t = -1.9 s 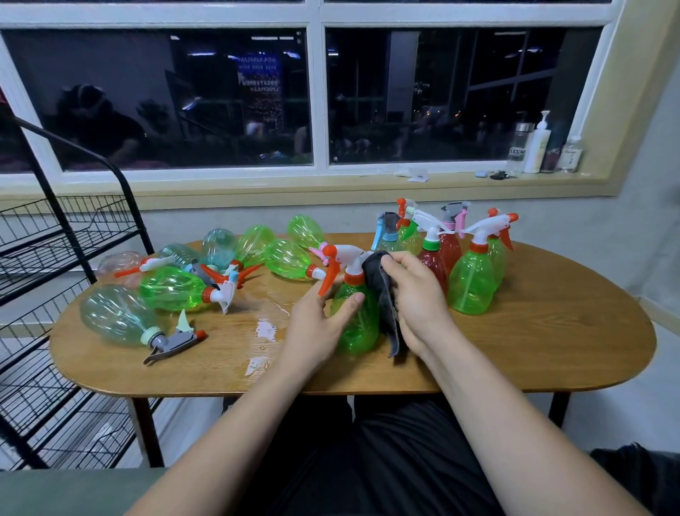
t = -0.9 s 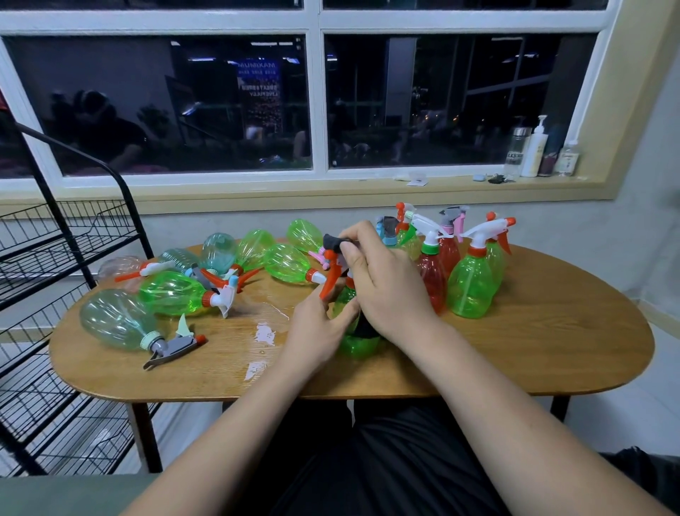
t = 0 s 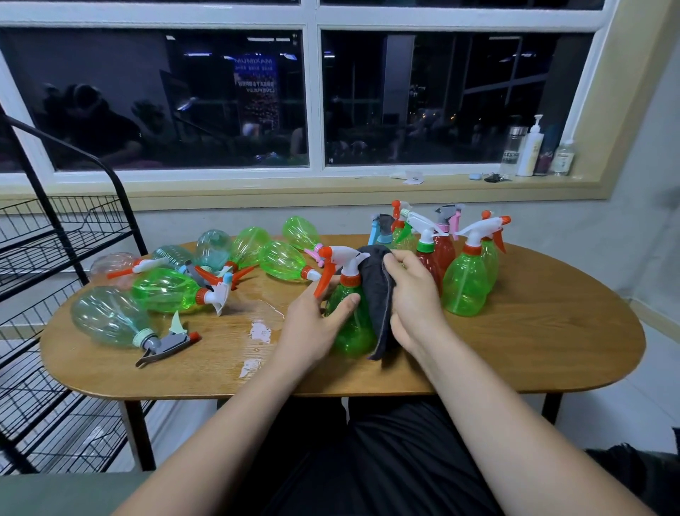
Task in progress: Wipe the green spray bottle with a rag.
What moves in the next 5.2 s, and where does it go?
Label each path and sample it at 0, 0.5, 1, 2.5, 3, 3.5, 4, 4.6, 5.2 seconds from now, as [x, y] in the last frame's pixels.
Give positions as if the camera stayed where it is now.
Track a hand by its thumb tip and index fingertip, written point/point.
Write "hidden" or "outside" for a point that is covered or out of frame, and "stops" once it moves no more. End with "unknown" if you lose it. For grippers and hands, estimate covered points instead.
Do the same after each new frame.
dark gray rag: [377, 298] [372, 301] [386, 306] [372, 315] [372, 312] [385, 302] [389, 303] [402, 295] [384, 304]
right hand: [387, 257]/[379, 258] [381, 260]/[375, 259] [408, 273]/[401, 269] [372, 305]/[364, 279] [366, 289]/[362, 262] [389, 282]/[393, 262] [401, 291]/[390, 279] [425, 254]/[414, 256] [388, 247]/[375, 276]

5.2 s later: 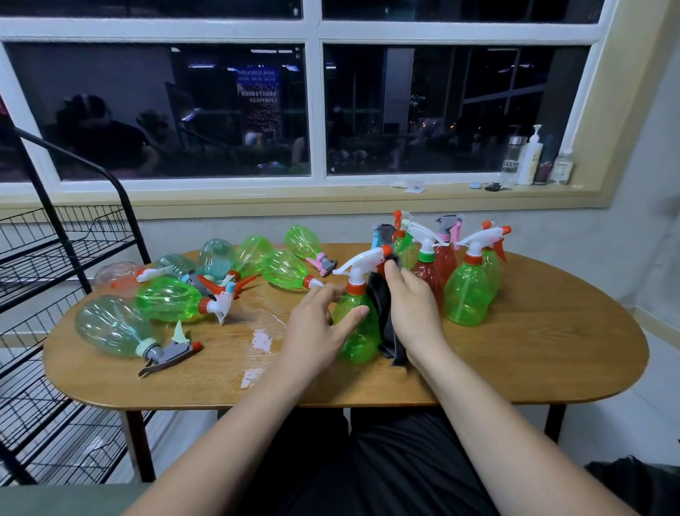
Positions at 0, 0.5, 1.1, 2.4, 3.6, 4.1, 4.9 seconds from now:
dark gray rag: [386, 314] [384, 312] [373, 305] [383, 326] [394, 335] [403, 336] [405, 336]
left hand: [364, 307]/[345, 292] [361, 309]/[345, 295] [362, 314]/[342, 285] [370, 333]/[348, 290] [366, 332]/[345, 290] [369, 326]/[344, 289] [373, 329]/[348, 295]
right hand: [390, 257]/[377, 286] [394, 261]/[375, 278] [371, 306]/[368, 284] [367, 330]/[383, 292] [366, 330]/[377, 295] [364, 331]/[375, 309] [359, 336]/[367, 314]

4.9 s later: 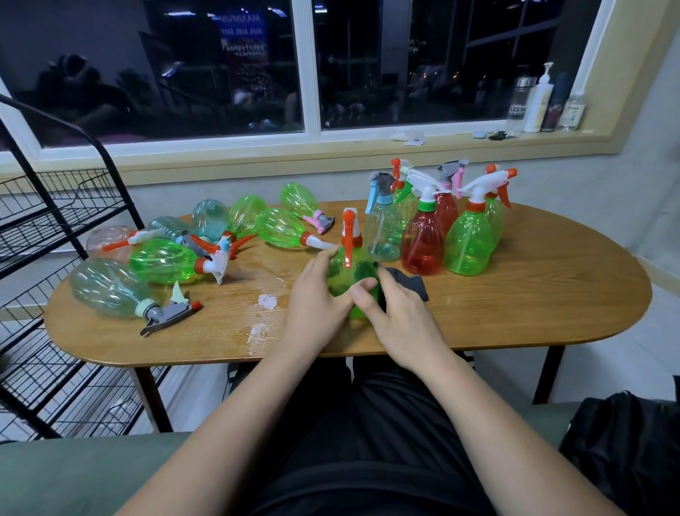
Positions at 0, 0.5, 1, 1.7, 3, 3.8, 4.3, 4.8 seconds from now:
left hand: [371, 280]/[345, 248] [371, 285]/[343, 244] [377, 290]/[351, 247] [377, 287]/[342, 242] [369, 281]/[332, 241] [368, 281]/[338, 241] [367, 283]/[343, 238] [371, 287]/[346, 244]
right hand: [357, 286]/[366, 266] [356, 285]/[368, 259] [356, 286]/[376, 240] [353, 286]/[376, 240] [356, 284]/[366, 276] [356, 285]/[368, 273] [354, 287]/[372, 242] [354, 292]/[371, 247]

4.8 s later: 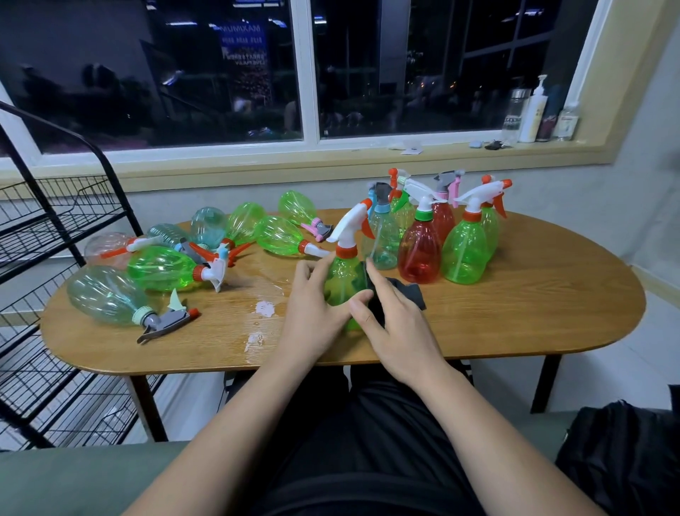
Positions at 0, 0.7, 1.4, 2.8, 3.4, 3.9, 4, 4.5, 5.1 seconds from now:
green spray bottle with white and orange trigger: [346, 280] [344, 277] [348, 277] [334, 229] [356, 241] [373, 235] stops
dark gray rag: [405, 296] [404, 295] [402, 294] [385, 291] [370, 302] [368, 298] stops
left hand: [369, 295]/[344, 253] [361, 291]/[335, 252] [368, 291]/[339, 252] [356, 244]/[318, 212] [376, 253]/[345, 225] [389, 253]/[360, 217] [382, 251]/[354, 221] [317, 246]/[318, 238] [328, 257]/[304, 259]
right hand: [351, 300]/[368, 256] [358, 293]/[370, 256] [367, 282]/[365, 278] [389, 280]/[389, 250] [384, 301]/[368, 284] [378, 298]/[368, 283] stops

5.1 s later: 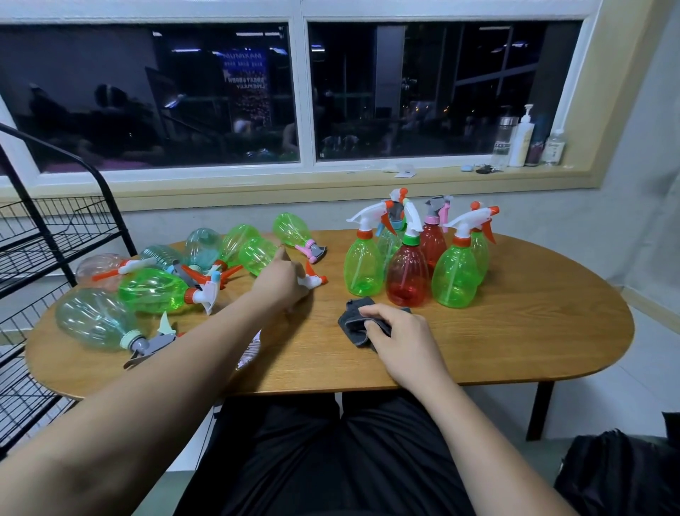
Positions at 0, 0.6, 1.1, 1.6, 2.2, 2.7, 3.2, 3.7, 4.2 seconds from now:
dark gray rag: [358, 321] [364, 326] [370, 326] [390, 328] [363, 319] [374, 326] [376, 327] [383, 326] [385, 334]
green spray bottle with white and orange trigger: [266, 261] [288, 286] [300, 300] [298, 300] [303, 305] stops
left hand: [320, 279]/[297, 281] [326, 324]/[322, 313] [321, 301]/[314, 285] [320, 294]/[302, 272] [326, 299]/[309, 275] stops
right hand: [369, 322]/[359, 309] [383, 309]/[372, 307] [387, 308]/[375, 311] [414, 295]/[405, 306] [366, 278]/[360, 284] [340, 313]/[338, 290] [332, 344]/[338, 308] [337, 346]/[352, 304] [335, 381]/[336, 333]

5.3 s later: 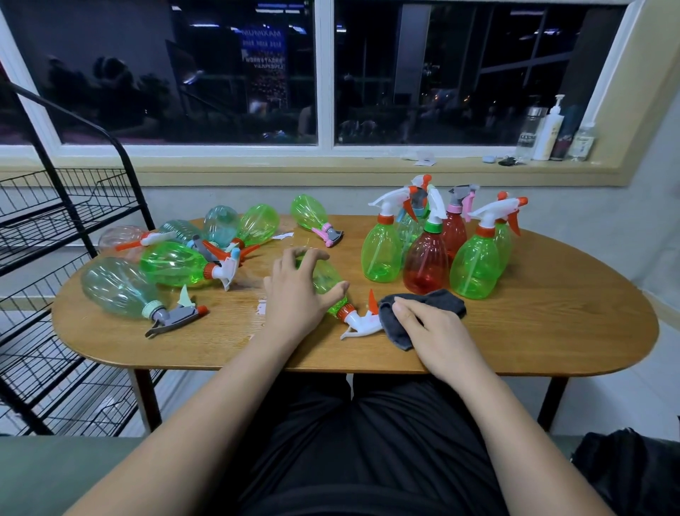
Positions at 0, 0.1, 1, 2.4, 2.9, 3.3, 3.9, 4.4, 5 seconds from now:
dark gray rag: [416, 313] [417, 313] [455, 309] [420, 300] [417, 313] [416, 319] [419, 309] [420, 317] [437, 306]
left hand: [345, 284]/[326, 259] [344, 284]/[326, 259] [330, 269]/[308, 254] [342, 280]/[324, 248] [352, 288]/[325, 251] [344, 277]/[327, 253] stops
right hand: [398, 306]/[393, 297] [399, 304]/[396, 296] [369, 309]/[371, 292] [397, 280]/[389, 284] [346, 331]/[357, 289] [344, 344]/[350, 301] [344, 314]/[361, 278] [350, 347]/[354, 304] [369, 308]/[382, 290]

